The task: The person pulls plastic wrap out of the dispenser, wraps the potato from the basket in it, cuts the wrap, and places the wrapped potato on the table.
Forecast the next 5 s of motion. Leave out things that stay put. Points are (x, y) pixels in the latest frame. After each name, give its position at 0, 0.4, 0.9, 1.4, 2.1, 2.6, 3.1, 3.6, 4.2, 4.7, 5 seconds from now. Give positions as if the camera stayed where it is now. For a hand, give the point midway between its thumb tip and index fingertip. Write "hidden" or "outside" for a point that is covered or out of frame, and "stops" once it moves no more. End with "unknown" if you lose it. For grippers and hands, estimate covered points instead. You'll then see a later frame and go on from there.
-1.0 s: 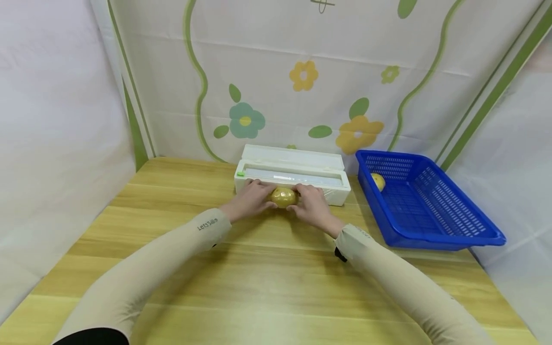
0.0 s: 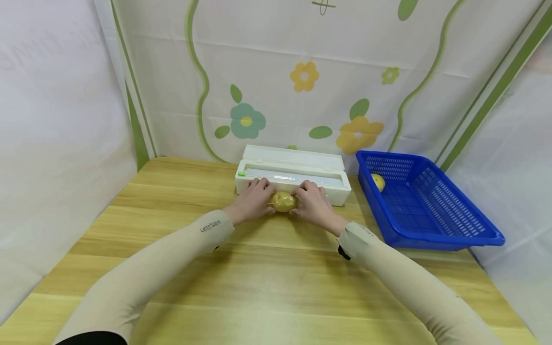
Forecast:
clear plastic wrap sheet: (282, 197) (282, 201) (280, 203) (265, 193) stops
left hand: (276, 202) (274, 205) (274, 205) (250, 177) stops
right hand: (291, 206) (291, 209) (287, 205) (283, 194) (257, 172) (248, 173) (240, 173) (240, 174) (246, 176) stops

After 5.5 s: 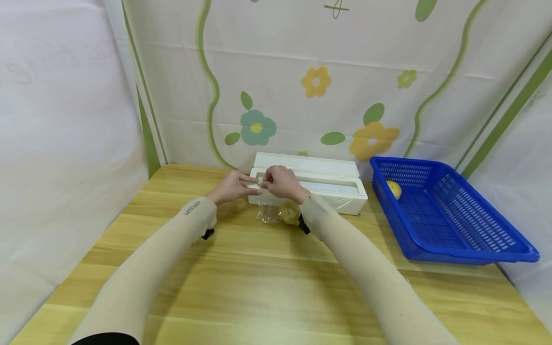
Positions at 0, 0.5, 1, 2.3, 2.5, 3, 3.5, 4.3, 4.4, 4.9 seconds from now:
clear plastic wrap sheet: (279, 208) (279, 208) (279, 208) (279, 208) (279, 208) (279, 208) (279, 208) (301, 210) stops
green slide cutter: (262, 185) (300, 188) (324, 190) (361, 193) stops
right hand: (261, 185) (301, 190) (324, 192) (367, 196) (367, 194) (371, 194) (362, 209) (354, 202) stops

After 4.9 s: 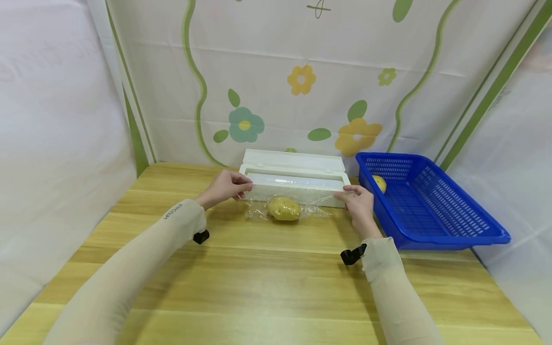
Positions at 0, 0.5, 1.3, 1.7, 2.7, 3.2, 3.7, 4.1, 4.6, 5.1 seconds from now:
left hand: (251, 187) (250, 187) (253, 191) (254, 193) (250, 206) (247, 212) (249, 211) (255, 215) (251, 214) (257, 206)
right hand: (339, 192) (335, 199) (325, 211) (320, 217) (323, 225) (326, 230) (321, 225) (316, 222) (317, 224) (314, 213)

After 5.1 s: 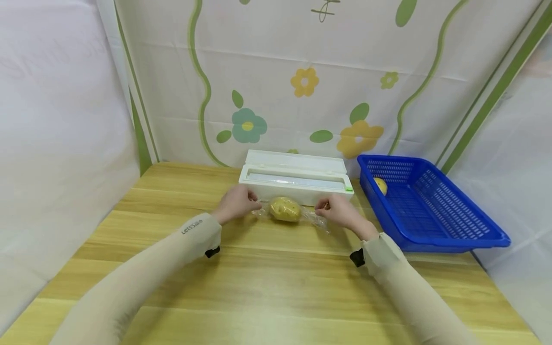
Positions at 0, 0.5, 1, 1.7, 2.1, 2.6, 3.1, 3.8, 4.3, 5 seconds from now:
clear plastic wrap sheet: (289, 212) (296, 211) (297, 212) (299, 230) (291, 238) stops
left hand: (259, 207) (280, 204) (283, 206) (279, 208) (286, 212) (286, 212) (287, 211) (286, 211) (284, 213) (284, 258)
right hand: (316, 214) (301, 201) (298, 203) (293, 214) (296, 218) (296, 218) (296, 218) (295, 218) (302, 220) (306, 258)

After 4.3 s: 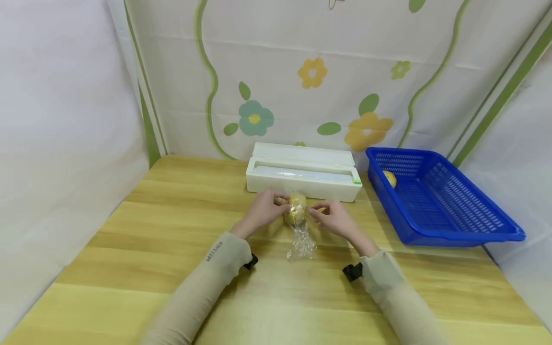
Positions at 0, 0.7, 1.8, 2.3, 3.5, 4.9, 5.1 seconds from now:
clear plastic wrap sheet: (299, 231) (301, 232) (299, 220) (297, 210) stops
left hand: (291, 206) (292, 250) (297, 234) (295, 210) (290, 201) (295, 215) (294, 215)
right hand: (309, 213) (313, 251) (307, 231) (305, 214) (299, 207) (303, 211) (303, 211)

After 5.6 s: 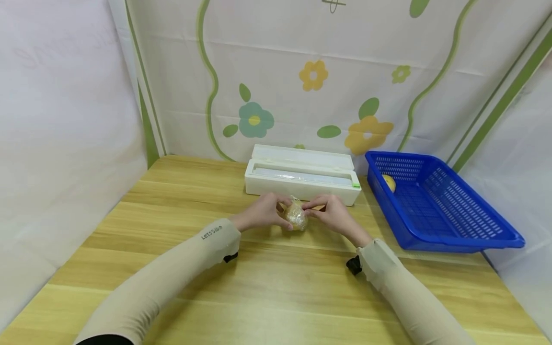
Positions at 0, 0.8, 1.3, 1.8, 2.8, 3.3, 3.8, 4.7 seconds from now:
left hand: (293, 219) (294, 219) (296, 219) (283, 209) (292, 209) (293, 221) (294, 229) (294, 226)
right hand: (303, 212) (301, 213) (303, 212) (305, 216) (305, 214) (313, 223) (307, 235) (303, 223)

